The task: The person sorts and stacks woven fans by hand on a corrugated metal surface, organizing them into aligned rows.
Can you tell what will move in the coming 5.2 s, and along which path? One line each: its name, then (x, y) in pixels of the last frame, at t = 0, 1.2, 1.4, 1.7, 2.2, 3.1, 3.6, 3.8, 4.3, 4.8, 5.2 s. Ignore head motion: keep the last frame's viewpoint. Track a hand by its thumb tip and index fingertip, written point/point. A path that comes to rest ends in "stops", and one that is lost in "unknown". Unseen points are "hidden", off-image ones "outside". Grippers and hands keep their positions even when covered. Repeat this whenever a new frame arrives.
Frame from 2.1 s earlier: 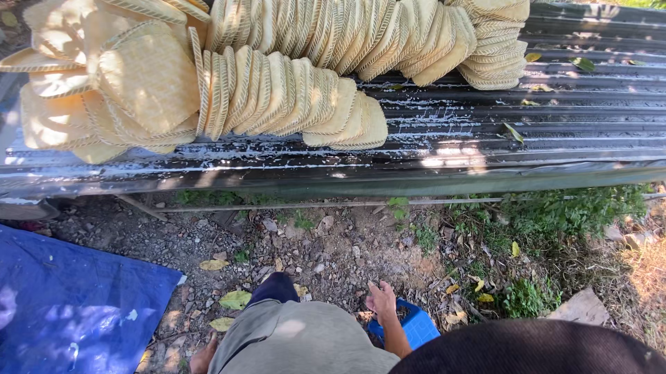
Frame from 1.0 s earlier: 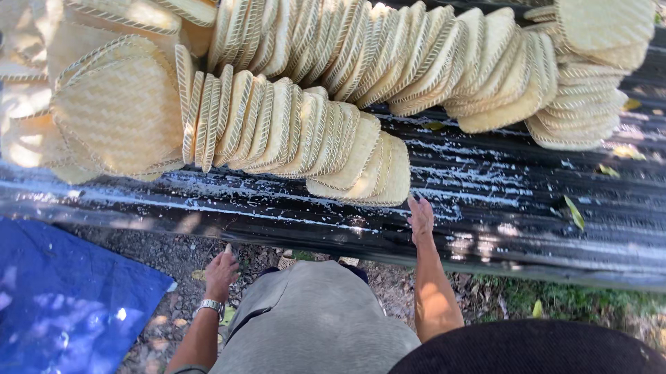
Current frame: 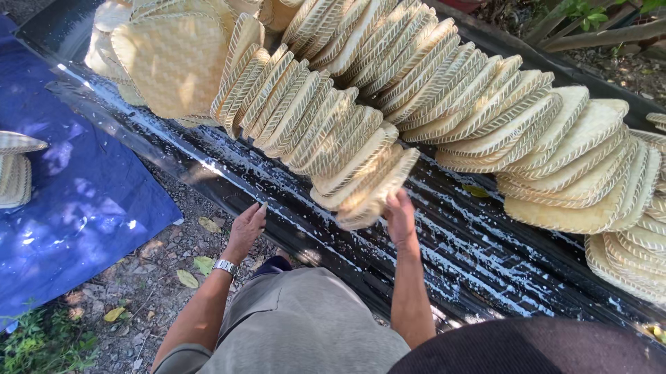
small bunch of woven fans: (381, 191) (419, 204) (437, 226) (498, 296) (533, 327) (521, 321) (542, 330) (536, 328) (576, 325) stops
narrow green leaf: (589, 363) (589, 363) (589, 363) (589, 363) (589, 363) outside hidden hidden hidden hidden hidden
left hand: (264, 210)/(261, 204) (355, 229)/(364, 208) (367, 231)/(382, 210) (376, 236)/(380, 206) (371, 241)/(377, 211) (370, 239)/(376, 211) (367, 239)/(372, 210) (368, 238)/(373, 208) (359, 230)/(363, 206) (323, 213)/(317, 184) (313, 185)/(304, 155)
right hand: (388, 197)/(385, 186) (402, 209)/(424, 199) (442, 241)/(467, 229) (525, 334)/(530, 329) outside/(577, 365) outside (488, 311)/(503, 301) (482, 308)/(488, 292) (441, 264)/(442, 261) (386, 189)/(382, 193) (377, 174)/(375, 171)

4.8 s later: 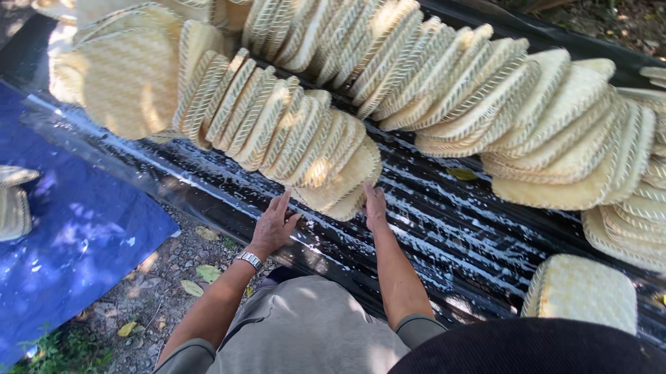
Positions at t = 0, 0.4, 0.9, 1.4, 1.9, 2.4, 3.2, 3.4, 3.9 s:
thin bunch of woven fans: (349, 179) (334, 169) (339, 158) (349, 172) (412, 228) (641, 350) (603, 302) stops
bunch of woven fans: (321, 148) (321, 148) (321, 148) (321, 148) (321, 148) (321, 148) (321, 148) (321, 148) (323, 134)
left hand: (298, 217)/(287, 188) (282, 190)/(268, 163) (304, 165)/(316, 145) (311, 177)/(323, 157) (315, 183)/(328, 159) (312, 193)/(327, 160) (310, 185)/(325, 156) (313, 181)/(330, 158) (313, 177)/(303, 143)
right hand: (367, 182)/(365, 187) (353, 169)/(353, 165) (339, 160)/(356, 157) (355, 178)/(375, 175) (423, 257)/(439, 251) (586, 373)/(586, 364) (466, 257)/(468, 257) (374, 206)/(372, 203) (310, 147)/(322, 136)

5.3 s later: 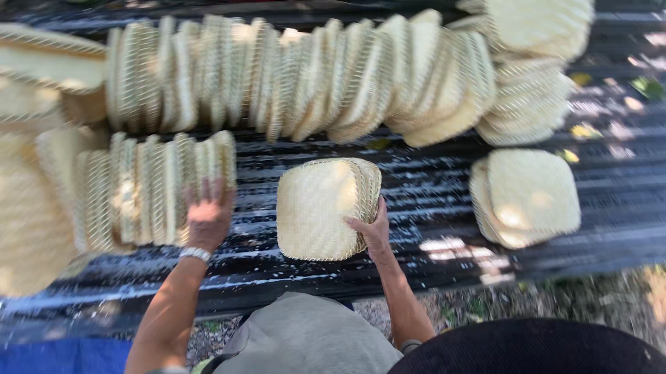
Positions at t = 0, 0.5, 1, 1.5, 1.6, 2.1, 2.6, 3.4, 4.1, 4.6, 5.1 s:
bunch of woven fans: (328, 208) (560, 180) (557, 175) (497, 169) stops
thick bunch of woven fans: (193, 187) (193, 187) (193, 187) (193, 187) (193, 187) (173, 171) (196, 183) (318, 203) (626, 182) (584, 172) (605, 167)
left hand: (224, 205)/(232, 189) (227, 205)/(229, 190) (221, 208)/(226, 192) (224, 202)/(228, 185) (225, 199)/(229, 183) (189, 208)/(148, 186) (218, 215)/(184, 194) (325, 243)/(303, 197) (571, 261)/(624, 211) (532, 205)/(554, 190) (557, 193)/(553, 152)
right hand: (348, 220)/(371, 192) (544, 218)/(560, 219) (544, 202)/(564, 206) (268, 184)/(266, 191) (248, 173)/(246, 180) (184, 182)/(202, 161) (207, 187)/(218, 167) (324, 216)/(316, 207) (602, 247)/(603, 217) (574, 227)/(582, 226) (595, 230)/(594, 238)

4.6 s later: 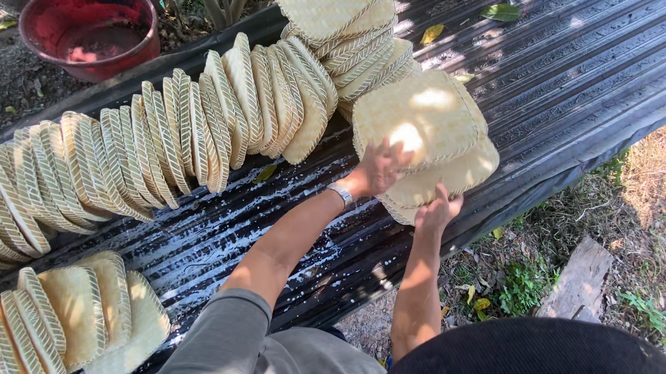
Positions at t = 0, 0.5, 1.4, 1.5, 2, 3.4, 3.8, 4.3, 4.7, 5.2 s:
thick bunch of woven fans: (425, 130) (431, 120) (306, 137) stops
thick bunch of woven fans: (62, 317) (62, 317) (62, 317) (62, 317) (42, 290) (32, 322) (40, 314) (49, 311) (59, 306) (47, 311)
single woven fan: (133, 327) (133, 327) (133, 327) (133, 327) (133, 327) (157, 316) hidden hidden hidden hidden
single woven fan: outside outside outside outside outside outside (17, 314) (42, 305) (43, 309) (53, 308)
left hand: (398, 178)/(411, 155) (404, 160)/(385, 123) (66, 372)/outside outside outside (43, 346)/(6, 351) (41, 330)/(18, 327) (63, 324)/(36, 315) (36, 339)/outside (42, 349)/outside
right hand: (440, 185)/(452, 179) (461, 180)/(471, 186) (181, 272)/(190, 258) (149, 274)/(170, 257) (122, 262)/(152, 253) (62, 319)/(63, 302) (44, 314)/(58, 301) (21, 311)/(54, 243) (73, 297)/(85, 230) (60, 306)/(74, 241)

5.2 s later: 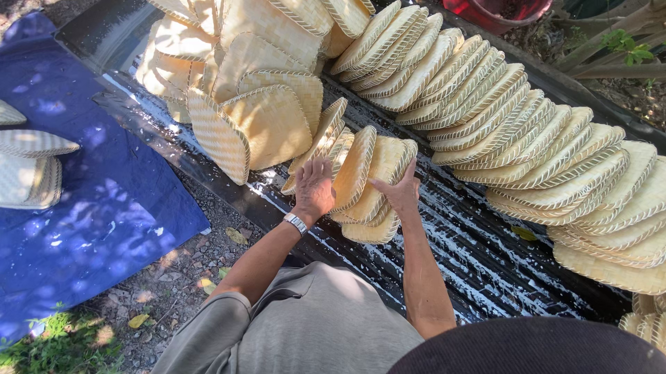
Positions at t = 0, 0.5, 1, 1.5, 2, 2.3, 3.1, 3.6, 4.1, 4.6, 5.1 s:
thick bunch of woven fans: (364, 179) (349, 176) (468, 250) outside outside (625, 368) outside outside outside outside outside
left hand: (330, 189)/(325, 156) (326, 191)/(320, 161) (422, 260)/(431, 219) outside/(586, 343) outside/(580, 334) (560, 368)/(571, 321) outside/(574, 325) outside/(599, 332) outside/(601, 341) (579, 366)/(578, 321) (545, 355)/(553, 321)
right hand: (368, 184)/(416, 159) (343, 173)/(376, 153) (451, 257)/(502, 252) outside outside outside outside (662, 363)/outside outside outside outside

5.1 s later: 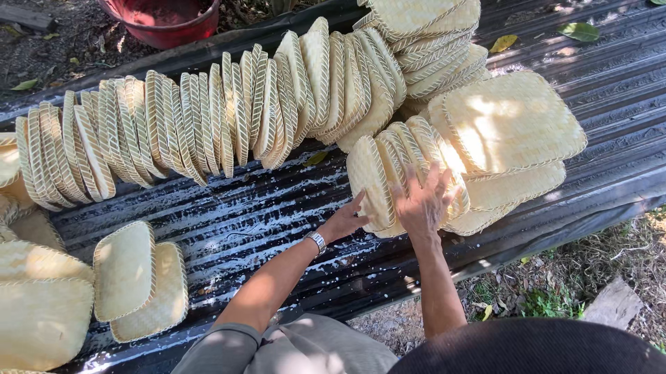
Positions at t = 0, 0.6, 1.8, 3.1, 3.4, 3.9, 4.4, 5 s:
thick bunch of woven fans: (406, 177) (405, 174) (375, 184) (393, 179) (406, 165) (395, 172) (392, 174) (399, 177)
left hand: (371, 220)/(362, 189) (381, 219)/(373, 191) (351, 224)/(346, 187) (391, 198)/(369, 164) (390, 213)/(371, 178) (386, 210)/(361, 171) (387, 214)/(365, 170) (379, 219)/(359, 175)
right hand: (392, 186)/(410, 167) (396, 184)/(410, 165) (346, 217)/(376, 172) (441, 185)/(436, 193) (444, 192)/(470, 179) (412, 213)/(438, 202) (416, 205)/(416, 189) (442, 225)/(461, 222)

